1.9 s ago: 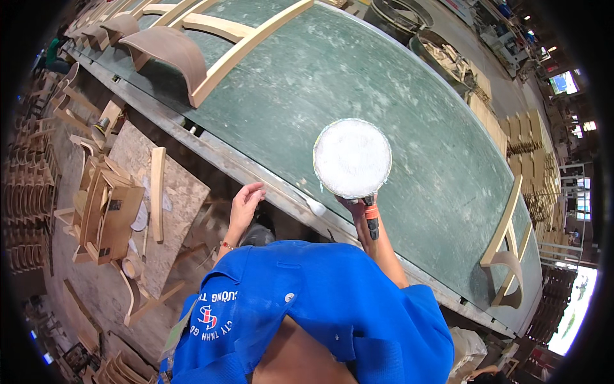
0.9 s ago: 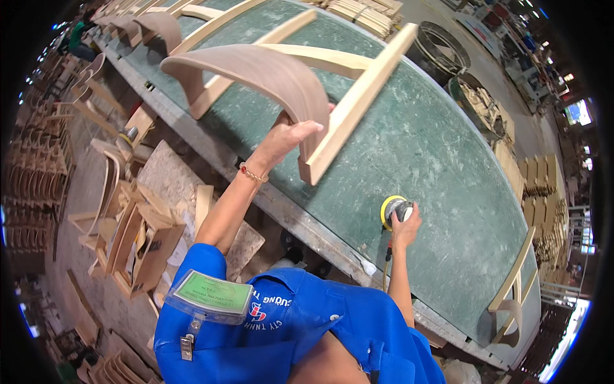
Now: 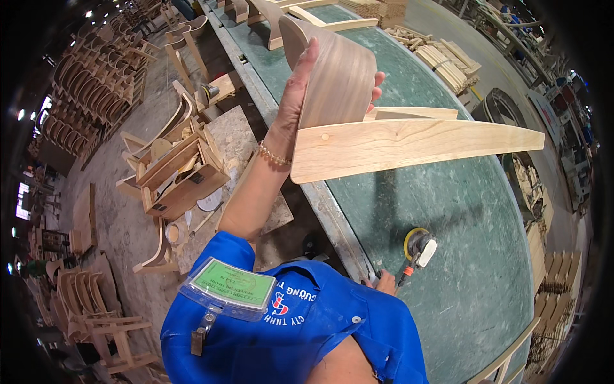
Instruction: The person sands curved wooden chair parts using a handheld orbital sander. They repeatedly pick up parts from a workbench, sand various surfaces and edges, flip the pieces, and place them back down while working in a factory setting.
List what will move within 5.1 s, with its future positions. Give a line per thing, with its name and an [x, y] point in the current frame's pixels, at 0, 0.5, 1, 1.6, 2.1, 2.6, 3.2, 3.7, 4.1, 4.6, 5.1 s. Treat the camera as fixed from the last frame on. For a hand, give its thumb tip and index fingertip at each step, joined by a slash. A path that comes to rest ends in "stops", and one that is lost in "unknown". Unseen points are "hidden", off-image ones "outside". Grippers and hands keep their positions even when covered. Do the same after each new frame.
orbital sander with yellow pad: [419, 248] [419, 248] [419, 248] [419, 248] [419, 248] [419, 248] [426, 253] [441, 267] [381, 287] [373, 313] [376, 323]
wooden chair frame with curved backrest: [345, 104] [347, 101] [346, 92] [348, 88] [351, 91] [340, 63] [358, 87] [375, 153] [366, 127] [384, 164] [389, 174]
small white glue bottle: [385, 272] [401, 256] [430, 223] [384, 180] [390, 183] [407, 217] [359, 251] stops
left hand: [306, 40]/[365, 62] [308, 40]/[365, 60] [312, 33]/[368, 55] [315, 31]/[369, 52] [317, 32]/[373, 55] [310, 11]/[362, 22] [316, 28]/[378, 50] [325, 75]/[398, 99] [341, 96]/[418, 128] [345, 93]/[412, 114] [347, 100]/[414, 117]
right hand: [368, 281]/[383, 269] [374, 283]/[381, 275] [420, 228]/[439, 220] [380, 190]/[400, 179] [383, 194]/[402, 184] [396, 224]/[407, 215] [424, 255]/[448, 243] [428, 266]/[469, 244] [398, 222]/[423, 173] [393, 270]/[402, 237] [390, 296]/[389, 262]

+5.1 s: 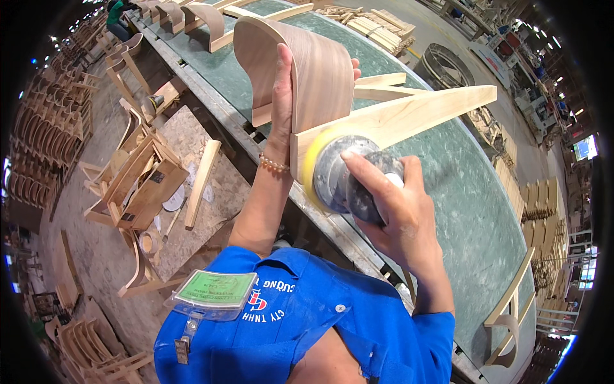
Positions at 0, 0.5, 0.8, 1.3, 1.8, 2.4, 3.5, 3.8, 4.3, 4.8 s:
orbital sander with yellow pad: [347, 175] [360, 121] [341, 101] [366, 169] [356, 193] [350, 188] [361, 187] [424, 154] [405, 124] [379, 149]
wooden chair frame with curved backrest: [326, 96] [314, 73] [279, 58] [336, 100] [339, 102] [339, 102] [349, 106] [344, 101] [327, 75] [339, 80]
left hand: [277, 45]/[341, 54] [283, 49]/[349, 61] [282, 53]/[345, 61] [290, 50]/[352, 62] [293, 56]/[351, 64] [292, 55]/[354, 67] [302, 59]/[365, 75] [297, 50]/[357, 62] [289, 47]/[348, 61] [296, 42]/[354, 55]
right hand: [366, 219]/[348, 164] [365, 154]/[369, 95] [351, 136]/[352, 71] [373, 205]/[380, 156] [364, 235]/[355, 180] [357, 235]/[345, 186] [370, 243]/[356, 189] [409, 184]/[431, 136] [380, 176]/[377, 117] [366, 206]/[351, 156]

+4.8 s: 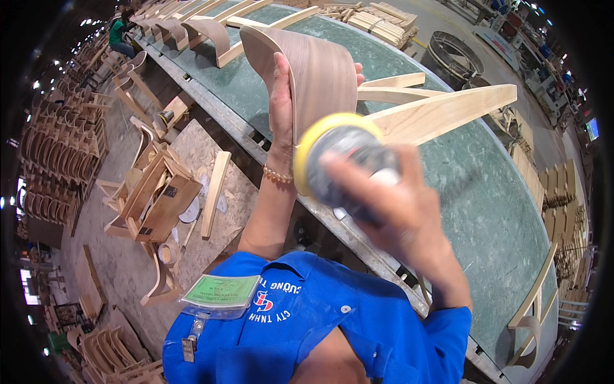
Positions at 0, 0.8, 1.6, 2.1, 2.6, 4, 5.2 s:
orbital sander with yellow pad: [345, 165] [415, 229] [431, 228] [449, 228] [449, 228] [239, 48] [218, 119]
wooden chair frame with curved backrest: [326, 86] [335, 109] [381, 169] [388, 156] [383, 89] [303, 101] [289, 120]
left hand: [274, 55]/[339, 57] [291, 57]/[358, 64] [280, 110]/[303, 106] [283, 73]/[297, 72] outside [302, 111]/[309, 111] [329, 158]/[332, 150]
right hand: [364, 215]/[336, 168] [418, 229]/[444, 211] [423, 259]/[400, 252] [404, 256]/[383, 249] [365, 205]/[353, 199] [324, 42]/outside [312, 136]/[285, 62]

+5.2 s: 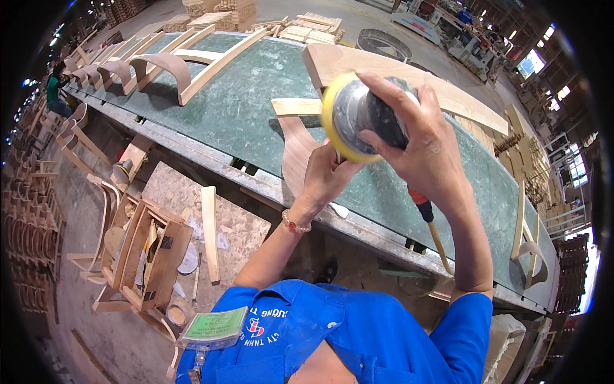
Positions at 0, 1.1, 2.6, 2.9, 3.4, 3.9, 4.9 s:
orbital sander with yellow pad: [365, 115] [392, 51] [415, 107] [427, 86] [464, 127] [475, 148] [449, 246]
wooden chair frame with curved backrest: [317, 130] [362, 121] [369, 151] [372, 139] [388, 141] [374, 128] [430, 175]
left hand: [366, 156]/[361, 150] [373, 158]/[369, 152] [380, 166]/[376, 156] [380, 165]/[375, 156] [392, 138]/[363, 102] [359, 78]/[327, 55] [357, 181]/[327, 166]
right hand: [379, 134]/[369, 73] [387, 65]/[391, 11] [400, 115]/[401, 60] [356, 60]/outside [451, 129]/[473, 92] [468, 163]/[497, 125] [504, 158]/[503, 145]

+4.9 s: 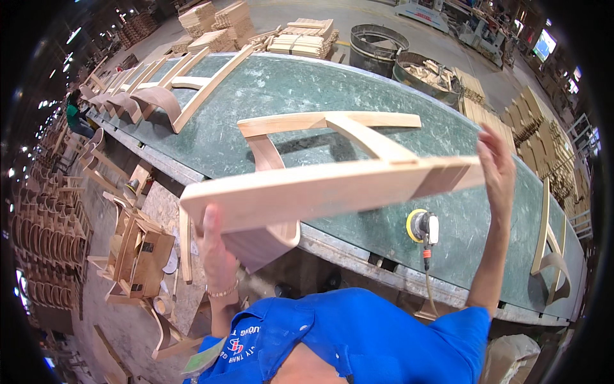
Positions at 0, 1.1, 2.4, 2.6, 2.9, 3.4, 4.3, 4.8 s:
orbital sander with yellow pad: [422, 227] [422, 227] [422, 227] [422, 227] [422, 227] [422, 227] [413, 245] [262, 287]
wooden chair frame with curved backrest: [307, 187] [322, 149] [360, 328] [341, 313] [322, 291] [329, 286] [316, 285] [323, 286]
left hand: [203, 203]/[205, 189] [230, 268]/[259, 254] [264, 321]/[283, 307] [251, 309]/[267, 294] [244, 294]/[254, 283] [245, 272]/[244, 263] [239, 293]/[240, 286] [250, 307]/[243, 290]
right hand: [478, 146]/[479, 128] [503, 271]/[496, 239] [379, 378]/[377, 369] [361, 349]/[360, 347] [348, 338]/[344, 331] [433, 304]/[433, 300] [412, 243]/[424, 226] [267, 295]/[256, 273]

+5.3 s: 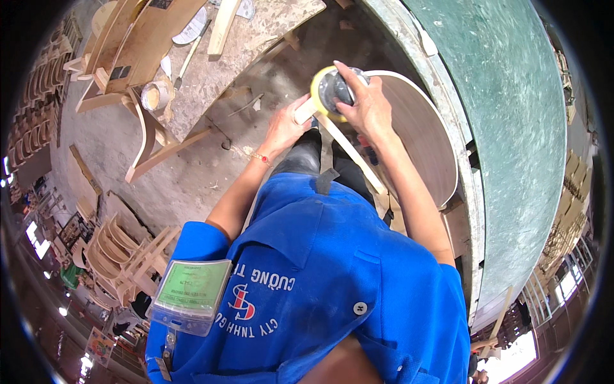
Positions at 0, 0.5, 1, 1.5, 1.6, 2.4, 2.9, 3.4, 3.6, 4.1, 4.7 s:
orbital sander with yellow pad: [338, 92] [335, 83] [334, 82] [337, 83] [336, 83] [339, 75] [353, 78] [375, 93] [391, 153] [418, 250] [431, 228]
wooden chair frame with curved backrest: [408, 134] [411, 136] [412, 136] [413, 136] [413, 135] [411, 137] [406, 136] [413, 140] [410, 137] [400, 141] [395, 138]
left hand: [311, 121]/[308, 96] [312, 120]/[310, 96] [313, 122]/[311, 95] [314, 122]/[311, 93] [314, 122]/[312, 94] [312, 121]/[311, 94] [308, 120]/[307, 94] [313, 99]/[313, 88] [311, 93]/[311, 84] [303, 90]/[307, 83] [300, 86]/[300, 80]
right hand: [340, 102]/[338, 62] [336, 96]/[337, 55] [338, 93]/[337, 53] [340, 95]/[338, 55] [340, 93]/[338, 54] [341, 91]/[345, 55] [343, 100]/[361, 73] [363, 115]/[387, 82] [380, 167]/[411, 141] [415, 252]/[439, 247] [423, 233]/[445, 223]

